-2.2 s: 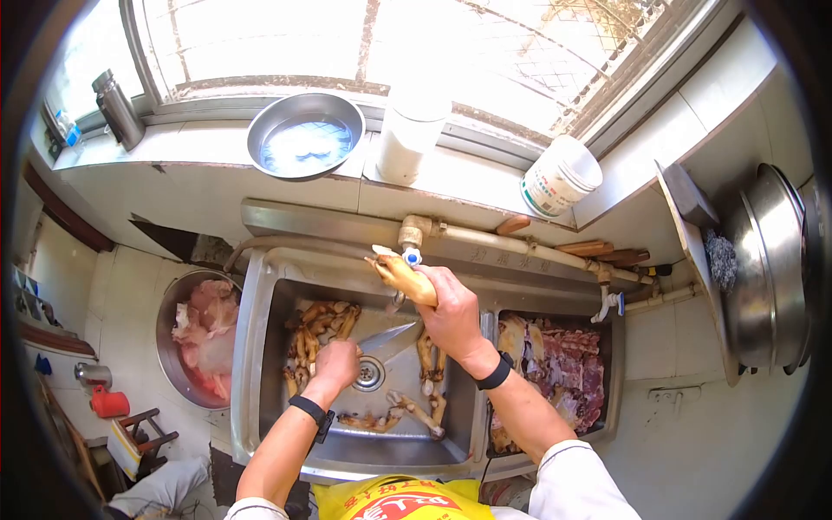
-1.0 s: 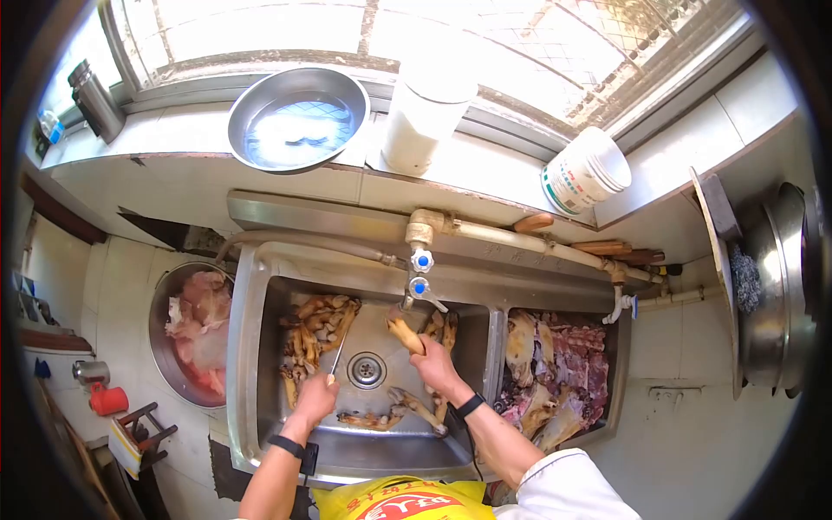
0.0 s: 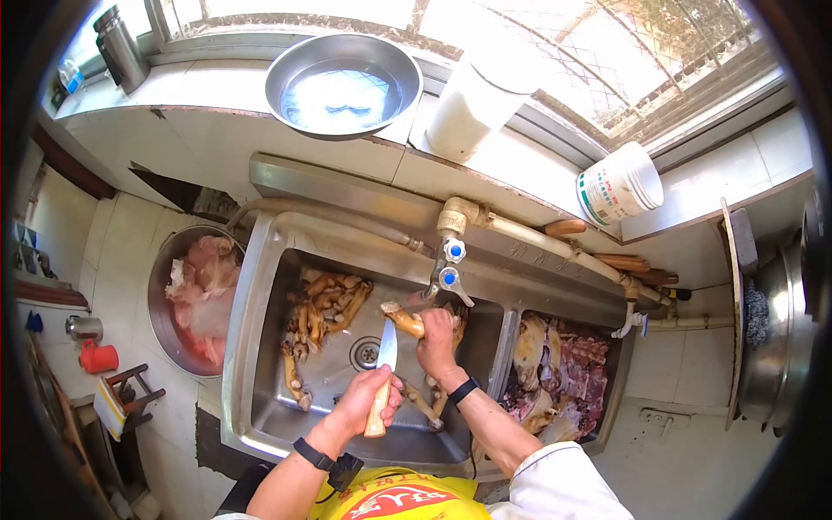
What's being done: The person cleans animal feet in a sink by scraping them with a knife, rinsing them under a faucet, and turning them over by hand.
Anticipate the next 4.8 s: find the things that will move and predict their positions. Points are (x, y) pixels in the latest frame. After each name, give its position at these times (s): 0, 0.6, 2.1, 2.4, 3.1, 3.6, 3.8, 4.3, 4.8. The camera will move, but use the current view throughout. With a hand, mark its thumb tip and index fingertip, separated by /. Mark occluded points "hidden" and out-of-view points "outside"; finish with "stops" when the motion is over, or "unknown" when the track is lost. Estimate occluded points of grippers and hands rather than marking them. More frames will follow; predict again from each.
knife with wooden handle: (385, 364) (353, 352) (377, 373) (380, 356) (382, 353) (380, 358) (378, 361) (390, 365) (348, 348)
yellowish-brown animal foot: (419, 325) (428, 328) (423, 354) (419, 350) (420, 352) (412, 363) (405, 366) (408, 375) (421, 379)
left hand: (388, 367)/(397, 383) (362, 361)/(347, 360) (369, 390)/(354, 386) (372, 379)/(354, 382) (386, 364)/(386, 381) (383, 367)/(388, 382) (381, 368)/(393, 383) (397, 375)/(401, 388) (358, 362)/(343, 362)
right hand: (427, 333)/(419, 318) (439, 336)/(432, 326) (425, 356)/(419, 352) (423, 354)/(416, 347) (434, 336)/(408, 352) (427, 349)/(402, 367) (421, 350)/(394, 371) (419, 363)/(401, 388) (432, 363)/(415, 387)

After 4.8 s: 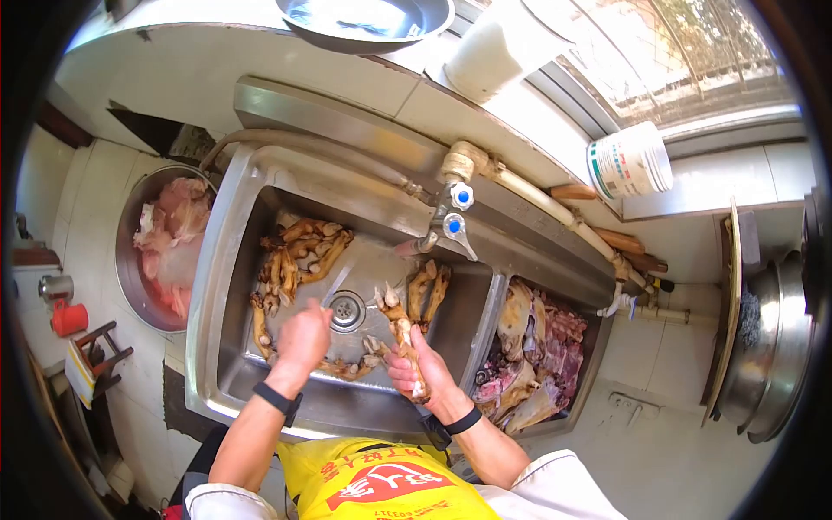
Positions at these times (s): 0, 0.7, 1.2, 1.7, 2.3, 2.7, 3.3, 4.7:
knife with wooden handle: (325, 302) (333, 315) (370, 331) (385, 362) (368, 365) (377, 344) (375, 333) (347, 259)
yellowish-brown animal foot: (406, 341) (408, 350) (442, 319) (470, 307) (456, 307) (466, 292) (462, 279) (407, 288)
left hand: (336, 318)/(318, 317) (350, 320)/(352, 326) (381, 342)/(383, 348) (381, 380)/(366, 375) (369, 382)/(352, 375) (373, 365)/(356, 365) (366, 353)/(349, 352) (375, 272)/(363, 257)
right hand: (419, 324)/(400, 349) (424, 337)/(399, 327) (438, 313)/(434, 309) (460, 299)/(462, 297) (441, 302)/(442, 295) (453, 282)/(453, 284) (448, 271)/(451, 271) (406, 297)/(400, 273)

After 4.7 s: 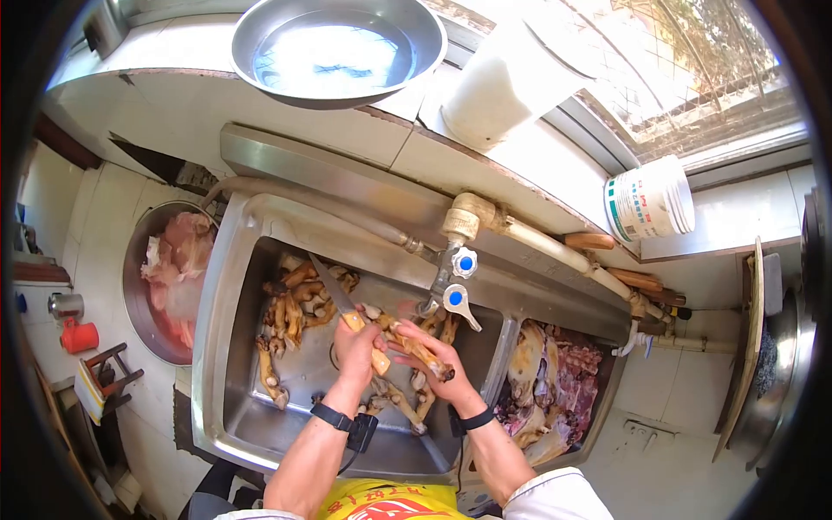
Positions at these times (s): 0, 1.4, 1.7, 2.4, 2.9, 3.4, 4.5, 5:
knife with wooden handle: (348, 312) (385, 348) (385, 350) (381, 348) (354, 351) (379, 378) (377, 361) (373, 351)
yellowish-brown animal foot: (411, 344) (410, 360) (411, 362) (405, 364) (409, 356) (411, 353) (397, 376) (395, 371)
left hand: (378, 326)/(365, 309) (391, 349)/(402, 371) (390, 356)/(377, 361) (386, 359)/(372, 363) (360, 360)/(354, 368) (381, 391)/(374, 406) (383, 368)/(379, 375) (381, 366)/(365, 372)
right hand: (410, 354)/(403, 328) (408, 345)/(400, 355) (408, 349)/(402, 359) (407, 356)/(399, 367) (414, 343)/(396, 347) (416, 342)/(404, 352) (400, 368)/(388, 374) (399, 364)/(390, 374)

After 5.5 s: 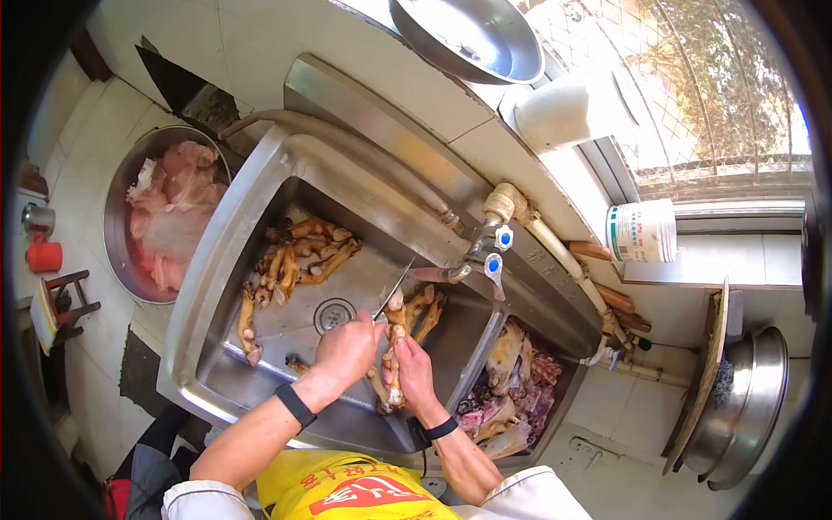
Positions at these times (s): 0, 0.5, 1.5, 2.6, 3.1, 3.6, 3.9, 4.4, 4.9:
knife with wooden handle: (381, 311) (363, 308) (365, 314) (369, 309) (337, 297) (349, 324) (356, 329) (363, 331) (372, 313)
yellowish-brown animal foot: (395, 344) (395, 338) (398, 308) (407, 311) (412, 306) (409, 308) (410, 308) (400, 314) (405, 322)
left hand: (383, 328)/(362, 328) (363, 323)/(344, 323) (372, 325)/(357, 332) (372, 324)/(355, 329) (344, 317)/(327, 319) (354, 334)/(349, 352) (360, 337)/(358, 357) (367, 327)/(370, 353) (377, 327)/(362, 343)
right hand: (400, 337)/(386, 337) (404, 329)/(388, 335) (404, 299)/(391, 305) (419, 299)/(394, 309) (399, 315)/(400, 308) (405, 313)/(408, 301) (411, 311)/(412, 300) (406, 318)/(405, 306) (415, 327)/(415, 316)

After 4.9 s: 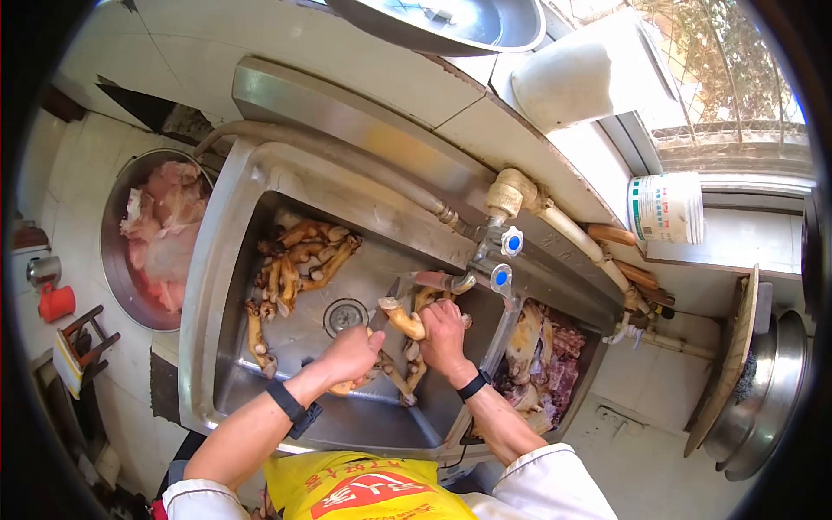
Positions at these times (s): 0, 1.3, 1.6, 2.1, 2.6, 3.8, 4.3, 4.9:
knife with wooden handle: (377, 322) (373, 303) (343, 312) (322, 329) (317, 332) (317, 419) (330, 448) (373, 405)
yellowish-brown animal foot: (413, 325) (405, 318) (410, 330) (417, 303) (414, 293) (414, 468) (427, 472) (433, 450)
left hand: (383, 337)/(370, 355) (374, 317)/(353, 314) (343, 325)/(327, 317) (329, 349)/(313, 343) (327, 358)/(320, 353) (374, 451)/(356, 428) (389, 474)/(367, 451) (398, 445)/(395, 434)
right hand: (425, 328)/(424, 319) (416, 320)/(411, 314) (419, 330)/(414, 323) (418, 316)/(410, 298) (411, 309)/(402, 290) (419, 450)/(394, 461) (429, 451)/(404, 469) (438, 440)/(411, 440)

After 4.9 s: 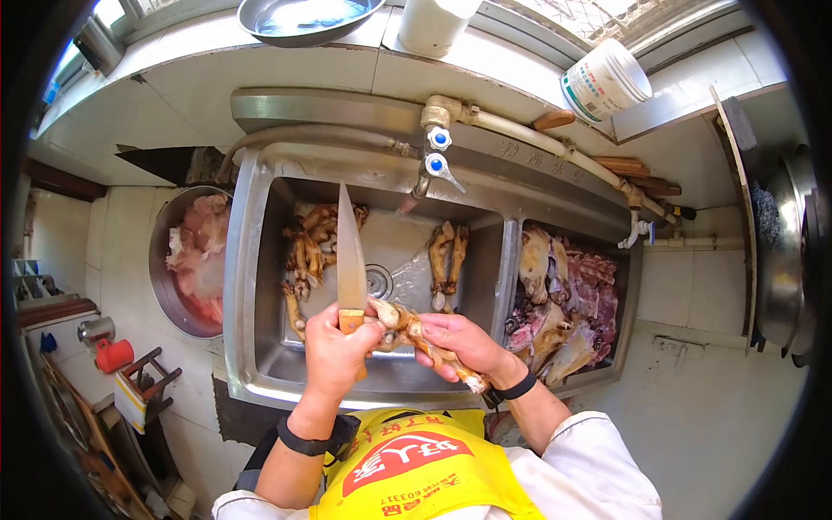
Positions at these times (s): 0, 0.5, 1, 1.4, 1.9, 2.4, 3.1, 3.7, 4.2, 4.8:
knife with wooden handle: (351, 283) (338, 290) (306, 294) (290, 293) (275, 275) (350, 311) (362, 306) (348, 284) (316, 281) (348, 312)
yellowish-brown animal foot: (426, 342) (418, 342) (400, 354) (389, 353) (378, 328) (393, 304) (399, 299) (402, 278) (393, 292) (396, 297)
left hand: (379, 323)/(377, 314) (371, 326)/(369, 325) (341, 325)/(339, 324) (327, 329)/(326, 327) (319, 300)/(323, 301) (356, 331)/(345, 326) (366, 333)/(348, 336) (345, 306)/(325, 304) (325, 298)/(316, 306) (356, 319)/(341, 322)
right hand: (424, 326)/(405, 336) (416, 328)/(394, 334) (399, 335)/(377, 351) (389, 333)/(361, 345) (379, 347)/(360, 325) (387, 323)/(378, 301) (389, 320)/(387, 302) (396, 294)/(403, 277) (387, 312)/(392, 297) (404, 312)/(408, 301)

